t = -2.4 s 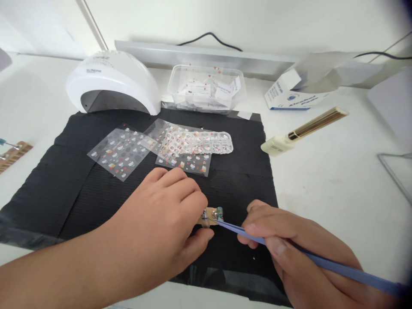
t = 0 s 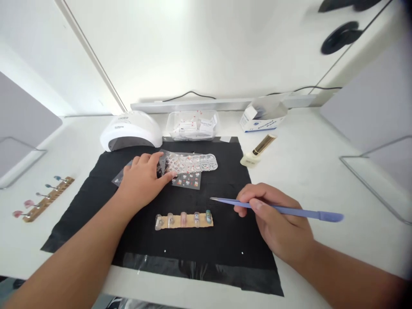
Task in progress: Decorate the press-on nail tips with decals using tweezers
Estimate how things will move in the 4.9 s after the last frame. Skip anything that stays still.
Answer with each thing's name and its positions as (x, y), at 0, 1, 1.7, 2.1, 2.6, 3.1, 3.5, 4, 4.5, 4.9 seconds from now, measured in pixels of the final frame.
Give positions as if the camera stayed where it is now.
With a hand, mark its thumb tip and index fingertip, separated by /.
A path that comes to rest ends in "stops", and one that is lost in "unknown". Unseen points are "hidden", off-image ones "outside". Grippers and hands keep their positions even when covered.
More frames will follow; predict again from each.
purple tweezers: (277, 209) (277, 209) (322, 301) hidden (322, 278) (298, 269) (287, 255) (285, 245) (286, 237) (285, 243)
clear sheet of small decals: (167, 161) (161, 156) (222, 224) (233, 252) (224, 259) (221, 251) (225, 249) (229, 250) (231, 250) (225, 254)
left hand: (172, 169)/(163, 155) (167, 167)/(157, 142) (198, 215)/(183, 210) (196, 230)/(200, 194) (206, 246)/(222, 234) (208, 239)/(216, 231) (206, 241)/(220, 238) (203, 243)/(219, 244) (203, 246)/(218, 250) (207, 249)/(225, 243)
right hand: (247, 198)/(240, 204) (250, 197)/(244, 204) outside (323, 306)/(279, 300) (303, 281)/(269, 267) (296, 274)/(263, 262) (291, 262)/(259, 253) (284, 246)/(255, 245) (286, 241)/(258, 245) (295, 252)/(262, 252)

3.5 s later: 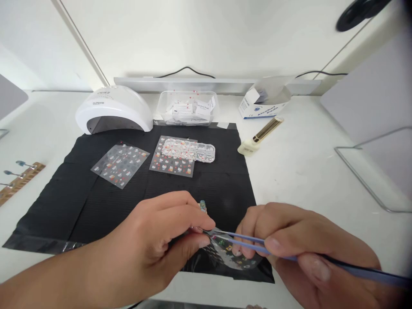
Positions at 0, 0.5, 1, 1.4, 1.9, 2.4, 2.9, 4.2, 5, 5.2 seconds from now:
purple tweezers: (306, 258) (303, 246) (303, 236) (301, 243) (291, 254) (289, 248) (287, 249) (284, 249) (288, 247) (287, 244)
clear sheet of small decals: (225, 250) (230, 252) (232, 255) (225, 260) (223, 264) (217, 257) (218, 262) (213, 271) (196, 240) (183, 217)
tiny pink decal: (212, 238) (214, 239) (216, 241) (215, 242) hidden hidden hidden hidden hidden (199, 232)
left hand: (200, 235)/(216, 233) (196, 237)/(214, 239) (195, 241)/(214, 246) (200, 244)/(222, 238) (202, 245)/(219, 244) (199, 242)/(215, 247) (199, 244)/(215, 252) (200, 246)/(212, 242) (190, 225)/(199, 216) unknown
right hand: (307, 265)/(270, 257) (298, 245)/(265, 246) (301, 239)/(268, 246) (311, 252)/(274, 255) (313, 275)/(268, 260) (300, 261)/(258, 255) (297, 267)/(253, 258) (278, 251)/(250, 250) (295, 251)/(264, 256) (264, 237)/(245, 237)

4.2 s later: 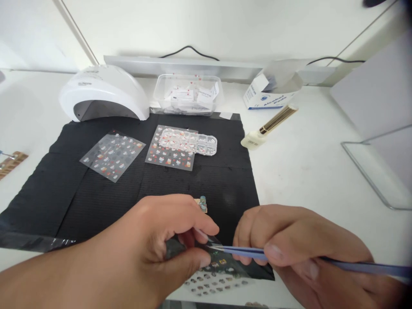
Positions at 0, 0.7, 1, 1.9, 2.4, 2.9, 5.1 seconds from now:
purple tweezers: (309, 261) (316, 260) (309, 253) hidden hidden (345, 252) (245, 237)
clear sheet of small decals: (212, 270) (194, 238) (181, 213) (143, 146) stops
tiny pink decal: hidden hidden (200, 233) hidden hidden (231, 209) (191, 216)
left hand: (201, 246)/(214, 243) (189, 224)/(200, 215) unknown
right hand: (297, 260)/(267, 263) (320, 263)/(287, 271) (277, 241)/(256, 242) unknown

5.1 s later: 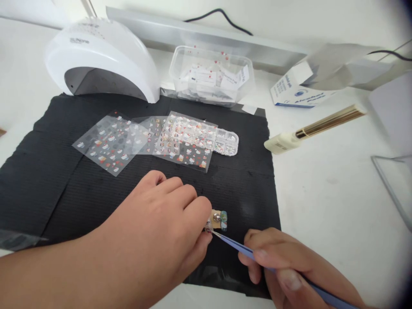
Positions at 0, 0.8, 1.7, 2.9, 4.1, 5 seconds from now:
purple tweezers: (286, 273) (287, 273) (289, 270) (298, 272) (253, 230) (245, 229)
left hand: (208, 222)/(197, 230) (207, 222)/(196, 233) (207, 220)/(197, 232) (206, 224)/(198, 229) (198, 234)/(196, 250) (198, 233)/(197, 244)
right hand: (284, 267)/(258, 258) (285, 265)/(257, 258) (286, 265)/(258, 260) (285, 261)/(262, 258) (210, 238)/(244, 238) (210, 227)/(241, 239)

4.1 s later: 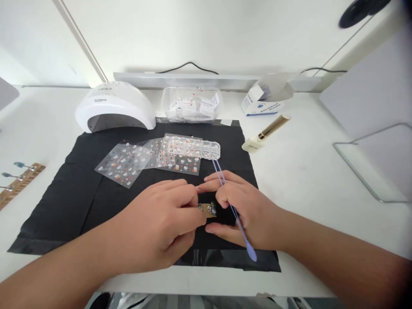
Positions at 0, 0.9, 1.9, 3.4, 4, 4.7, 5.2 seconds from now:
purple tweezers: (234, 211) (229, 212) (229, 214) (228, 213) (226, 214) (254, 207) (277, 201)
left hand: (193, 218)/(195, 232) (195, 219)/(196, 229) (193, 220)/(200, 226) (191, 210)/(190, 223) (192, 213)/(192, 224) (190, 214)/(197, 222) (172, 198)/(189, 207)
right hand: (206, 225)/(227, 216) (205, 216)/(224, 217) (206, 212)/(224, 219) (204, 214)/(221, 219) (203, 213)/(219, 218) (214, 226)/(241, 212) (259, 202)/(246, 198)

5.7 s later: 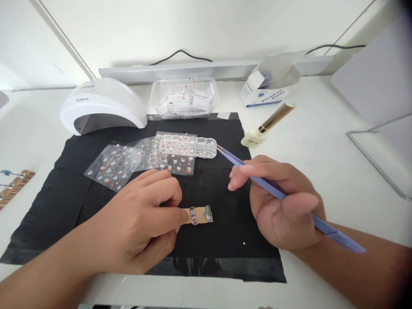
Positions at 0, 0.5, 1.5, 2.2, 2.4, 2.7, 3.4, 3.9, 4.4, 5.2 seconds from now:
purple tweezers: (287, 198) (277, 188) (274, 189) (248, 169) (259, 156) (259, 157) (270, 166) (259, 181) (257, 187) (306, 198)
clear sheet of small decals: (145, 154) (145, 154) (145, 154) (140, 149) (143, 151) (143, 154) (112, 150) stops
clear sheet of white cartoon cat decals: (174, 154) (174, 154) (174, 154) (174, 154) (174, 154) (174, 154) (177, 153) (179, 151) (185, 157) (199, 178)
left hand: (173, 217)/(187, 228) (178, 218)/(198, 223) (176, 214)/(189, 221) (145, 144)/(141, 126) (151, 155)/(151, 136) (149, 159)/(148, 143) (171, 175)/(174, 144) (173, 175)/(176, 147) (166, 159)/(179, 155) (156, 177)/(181, 155)
right hand: (307, 197)/(242, 171) (240, 174)/(237, 163) (232, 175)/(230, 165) (222, 158)/(221, 143) (232, 147)/(232, 134) (234, 145)/(230, 140) (234, 158)/(230, 150) (227, 180)/(220, 173) (234, 191)/(223, 185) (275, 201)/(263, 195)

